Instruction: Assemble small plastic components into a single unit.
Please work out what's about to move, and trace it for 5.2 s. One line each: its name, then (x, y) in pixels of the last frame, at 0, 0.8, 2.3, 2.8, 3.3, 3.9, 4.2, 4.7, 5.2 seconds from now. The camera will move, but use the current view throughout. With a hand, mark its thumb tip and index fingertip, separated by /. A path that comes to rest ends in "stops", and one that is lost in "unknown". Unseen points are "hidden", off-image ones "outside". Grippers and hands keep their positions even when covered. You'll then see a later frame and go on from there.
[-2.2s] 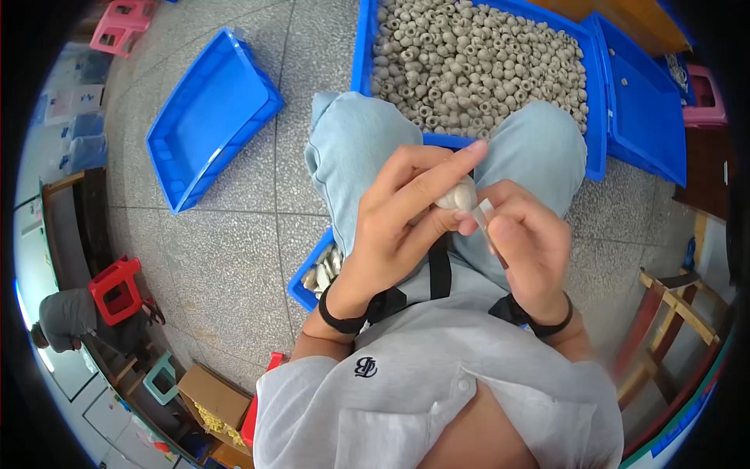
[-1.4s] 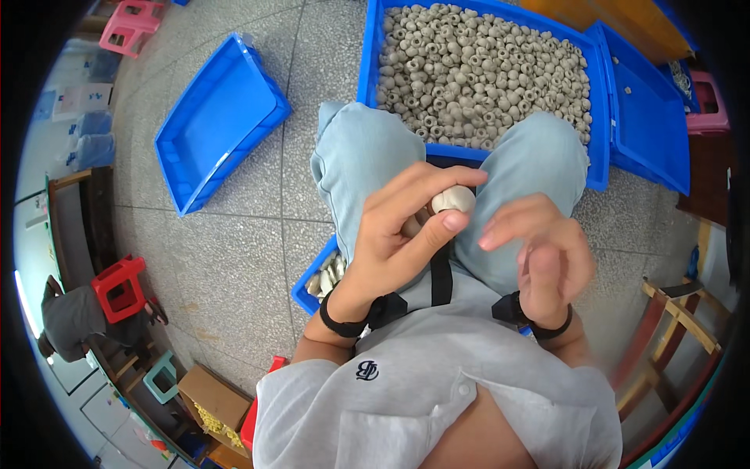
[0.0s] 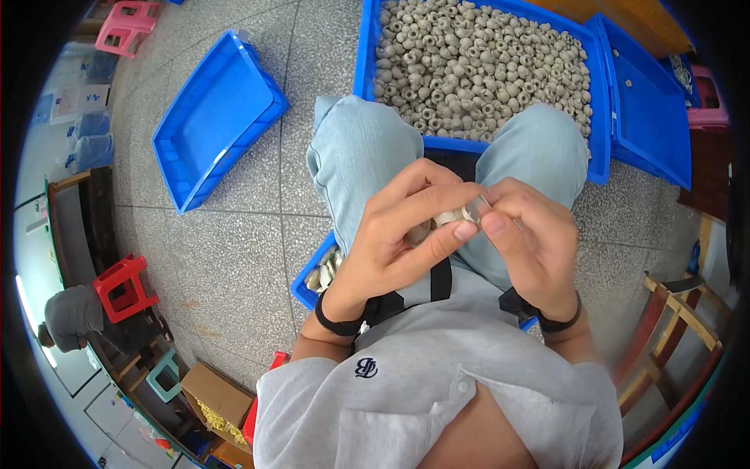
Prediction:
small metal blade: (482, 208) (557, 200) (516, 217) (509, 206) (481, 219) stops
small beige plastic piece: (457, 217) (460, 174) hidden hidden hidden hidden hidden hidden hidden
small beige plastic piece: (418, 232) (442, 206) (465, 200) (452, 199) (451, 206) (455, 206) stops
left hand: (472, 230)/(481, 199) (457, 162)/(475, 165) (469, 219)/(473, 178) (456, 216)/(456, 173) (455, 226)/(464, 189) (460, 228)/(464, 188) (461, 226)/(465, 188) stops
right hand: (486, 218)/(489, 222) (563, 180)/(545, 195) (531, 214)/(503, 230) (516, 199)/(499, 220) (489, 215)/(479, 235) (485, 217)/(478, 235) (483, 220)/(475, 229) (481, 218)/(471, 225) (484, 219)/(478, 229)

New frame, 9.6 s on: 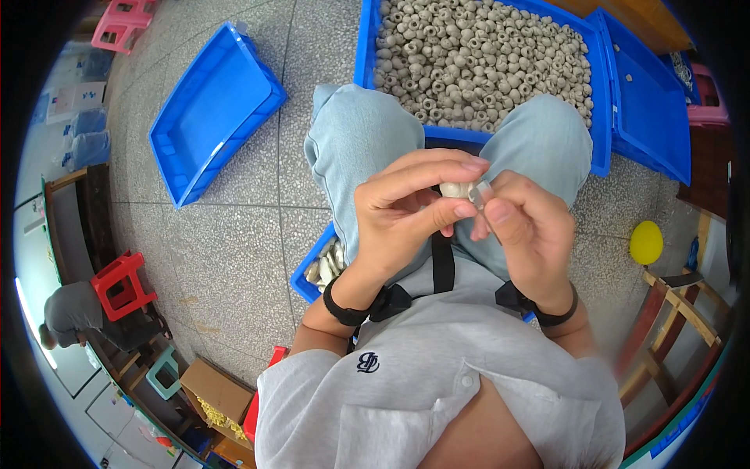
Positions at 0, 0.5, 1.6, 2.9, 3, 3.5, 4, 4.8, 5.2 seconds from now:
small metal blade: (484, 197) (485, 193) (513, 193) (572, 155) (573, 159) (564, 152) (562, 141) (522, 168) (518, 171)
handful of beige plastic pieces: hidden hidden hidden hidden hidden (457, 111) (446, 90) (471, 208) (445, 203)
left hand: (469, 208)/(473, 170) (470, 207)/(471, 170) (445, 193)/(448, 173) (496, 113)/(491, 81) (493, 117)/(486, 89) (476, 131)/(468, 111) (462, 87)/(460, 86) (488, 155)/(508, 182) (440, 149)/(472, 164)
right hand: (487, 206)/(484, 212) (489, 206)/(488, 210) (520, 198)/(510, 217) (578, 161)/(569, 173) (579, 161)/(571, 171) (570, 153)/(560, 161) (568, 140)/(557, 155) (546, 164)/(509, 183) (534, 154)/(498, 173)

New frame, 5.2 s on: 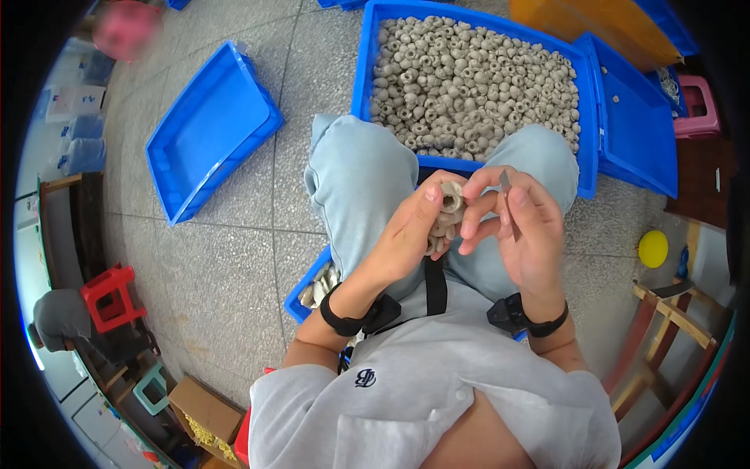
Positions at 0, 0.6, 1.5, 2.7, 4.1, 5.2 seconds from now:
small metal blade: (509, 202) (480, 228) (469, 230) (476, 232) (472, 229) (472, 240)
small beige plastic piece: (451, 197) (449, 218) (450, 225) stops
left hand: (437, 182)/(465, 195) (453, 231)/(468, 210) (456, 240)/(471, 218) (462, 246)/(470, 219) (461, 245)/(470, 220) (452, 251)/(477, 218)
right hand: (523, 187)/(490, 204) (489, 225)/(480, 245) (477, 240)/(469, 251) (478, 238)/(469, 246) (477, 240)/(469, 244) (483, 244)/(473, 260)

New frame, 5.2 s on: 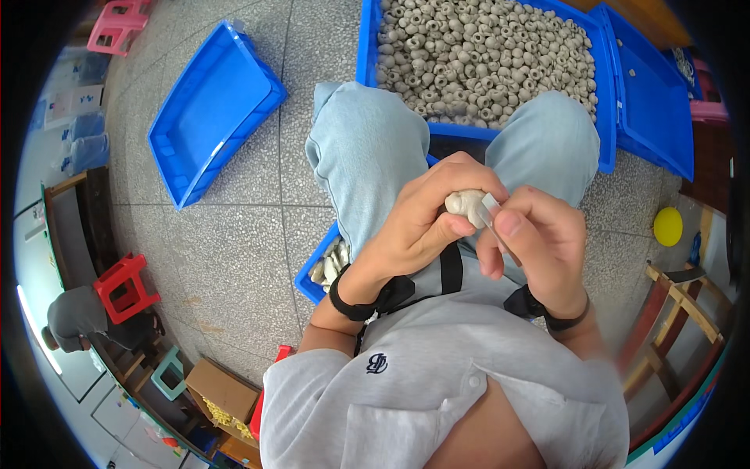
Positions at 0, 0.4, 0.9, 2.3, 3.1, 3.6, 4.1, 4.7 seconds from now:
small metal blade: (492, 216) (490, 209) (492, 210) hidden (552, 180) (499, 212) (495, 212) (491, 200)
handful of beige plastic pieces: hidden hidden hidden outside (458, 213) (440, 241) (446, 240) (447, 238)
small beige plastic piece: (468, 205) (468, 204) (468, 203) outside hidden hidden hidden hidden
small beige plastic piece: hidden hidden hidden hidden (486, 163) (465, 183) stops
left hand: (470, 229)/(497, 191) (476, 235)/(495, 187) (478, 226)/(495, 185) outside (490, 186)/(503, 132) (459, 195)/(481, 164) (458, 200)/(484, 164) (463, 201)/(487, 167)
right hand: (504, 222)/(493, 238) (502, 220)/(486, 236) (504, 217)/(492, 234) (624, 165)/(607, 181) (563, 179)/(549, 202) (506, 206)/(500, 227) (503, 207)/(492, 229) (497, 211)/(479, 211)

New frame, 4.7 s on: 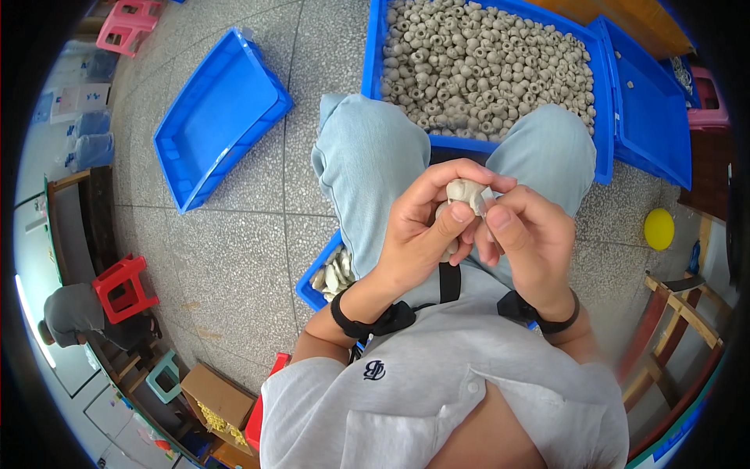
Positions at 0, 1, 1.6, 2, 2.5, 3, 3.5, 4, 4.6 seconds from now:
small metal blade: (489, 205) hidden (497, 194) (497, 193) (498, 190) (498, 188) (495, 194) stops
handful of beige plastic pieces: (448, 240) (438, 220) (437, 214) (439, 212) (440, 208) (442, 205) (440, 210) stops
small beige plastic piece: (466, 195) (464, 199) (465, 193) (440, 187) (437, 184) (470, 186) stops
left hand: (463, 206)/(485, 175) (465, 216)/(481, 176) (474, 208)/(486, 173) (450, 194)/(460, 167) (444, 194)/(454, 166) (472, 198)/(485, 165) stops

